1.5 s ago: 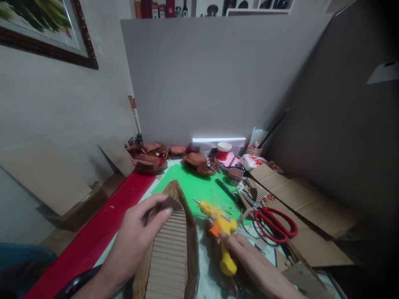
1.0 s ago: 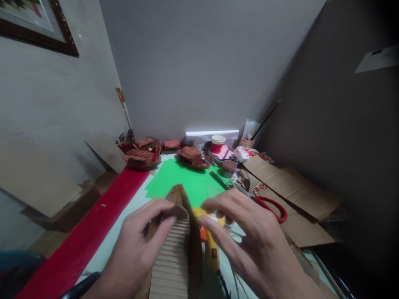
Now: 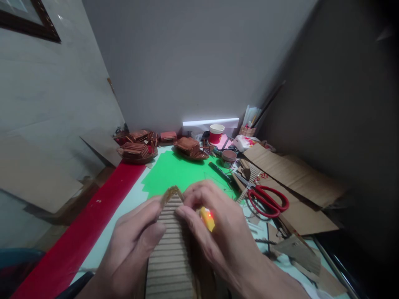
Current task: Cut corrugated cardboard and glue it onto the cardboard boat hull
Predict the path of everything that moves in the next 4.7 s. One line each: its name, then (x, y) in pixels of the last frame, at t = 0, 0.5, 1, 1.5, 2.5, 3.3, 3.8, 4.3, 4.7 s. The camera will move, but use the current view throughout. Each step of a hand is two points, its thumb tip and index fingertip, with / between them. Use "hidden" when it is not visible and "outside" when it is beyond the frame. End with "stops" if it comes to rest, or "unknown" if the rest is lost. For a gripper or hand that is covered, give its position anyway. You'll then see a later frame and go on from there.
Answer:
cardboard boat hull: (175, 266) (181, 265) (182, 265) (182, 269) (167, 285) (160, 277) (166, 267) (165, 272) (165, 279)
corrugated cardboard deck piece: (170, 260) (176, 258) (180, 259) (180, 262) (165, 281) (159, 274) (164, 265) (165, 270) (166, 276)
left hand: (167, 213)/(182, 216) (162, 211)/(162, 199) (168, 210)/(173, 193) (170, 211)/(174, 195) (167, 215)/(173, 219) (158, 200)/(159, 206) (162, 200)/(165, 208) (164, 202)/(169, 199) (160, 195)/(167, 206)
right hand: (183, 206)/(188, 216) (191, 202)/(195, 212) (189, 202)/(191, 214) (192, 203)/(193, 215) (180, 221)/(182, 228) (162, 237)/(167, 238) (169, 229)/(173, 233) (169, 229)/(165, 227) (166, 232)/(167, 234)

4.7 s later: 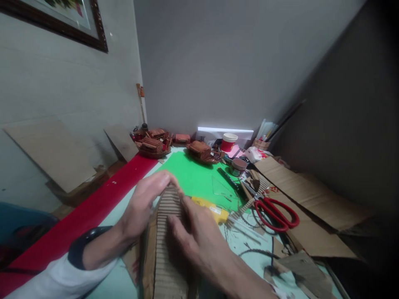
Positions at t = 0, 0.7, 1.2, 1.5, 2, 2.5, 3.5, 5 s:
cardboard boat hull: (168, 252) (175, 245) (195, 215) (178, 181) (173, 181) (176, 189) (176, 200) (178, 214)
corrugated cardboard deck piece: (169, 249) (174, 243) (193, 210) (175, 180) (170, 177) (174, 185) (174, 198) (177, 210)
left hand: (175, 177)/(178, 189) (167, 171)/(169, 150) (184, 181)/(209, 203) (166, 163)/(183, 167) (166, 166)/(178, 171) (168, 168)/(190, 184) (176, 174)/(187, 179) (177, 185)/(191, 184)
right hand: (173, 214)/(173, 217) (180, 203)/(180, 205) (211, 172)/(207, 176) (193, 189)/(200, 171) (160, 243)/(150, 239) (140, 257)/(148, 258) (201, 190)/(197, 193) unknown

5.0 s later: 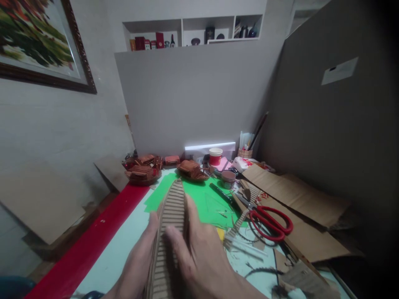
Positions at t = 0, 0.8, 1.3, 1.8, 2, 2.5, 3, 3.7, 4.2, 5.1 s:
cardboard boat hull: (170, 245) (162, 245) (148, 224) (138, 218) (135, 226) (142, 240) (147, 245) (148, 244) (151, 245) (157, 246)
corrugated cardboard deck piece: (168, 241) (162, 244) (149, 221) (145, 215) (143, 222) (160, 226) (159, 233) (155, 237) (152, 241) (162, 239)
left hand: (164, 213)/(180, 208) (156, 203)/(178, 201) (132, 195)/(158, 187) (115, 189)/(142, 178) (119, 186)/(140, 177) (136, 190)/(162, 185) (144, 193)/(170, 195) (143, 200)/(153, 190) unknown

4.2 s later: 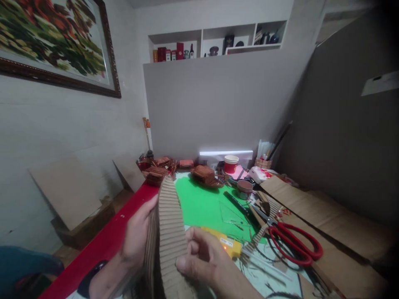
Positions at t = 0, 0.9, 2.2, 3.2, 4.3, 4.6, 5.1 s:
cardboard boat hull: (170, 246) (176, 248) (185, 268) (198, 259) (194, 225) (197, 228) (203, 234)
corrugated cardboard deck piece: (173, 243) (181, 242) (185, 265) (198, 257) (192, 222) (194, 223) (201, 227)
right hand: (176, 265)/(183, 253) (188, 247)/(198, 252) (191, 231)/(190, 223) (202, 217)/(199, 218) (202, 285)/(191, 284) (206, 288)/(198, 295) (203, 280)/(193, 271)

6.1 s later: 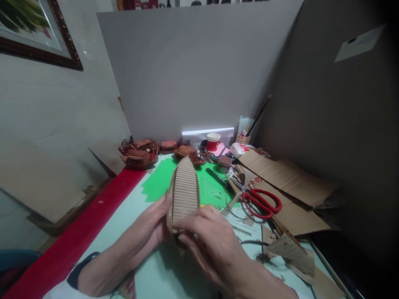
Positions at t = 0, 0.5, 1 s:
corrugated cardboard deck piece: (185, 194) (187, 190) (188, 184)
left hand: (177, 190)/(187, 183) (176, 197)/(177, 178) (185, 216)/(184, 215)
right hand: (184, 236)/(175, 236) (189, 224)/(182, 232) (193, 218)/(184, 216)

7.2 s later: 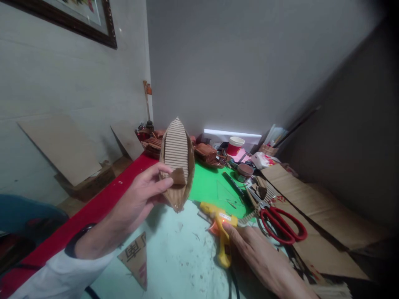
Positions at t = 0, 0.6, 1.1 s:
yellow hot glue gun: (221, 226) (223, 213) (223, 213)
cardboard boat hull: (177, 164) (204, 192) (197, 191)
corrugated cardboard deck piece: (176, 152) (203, 184) (196, 185)
left hand: (175, 179)/(172, 174) (196, 217)/(201, 209) (192, 214)/(199, 201)
right hand: (222, 223)/(239, 257) (216, 236)/(199, 230) (215, 260)/(194, 249)

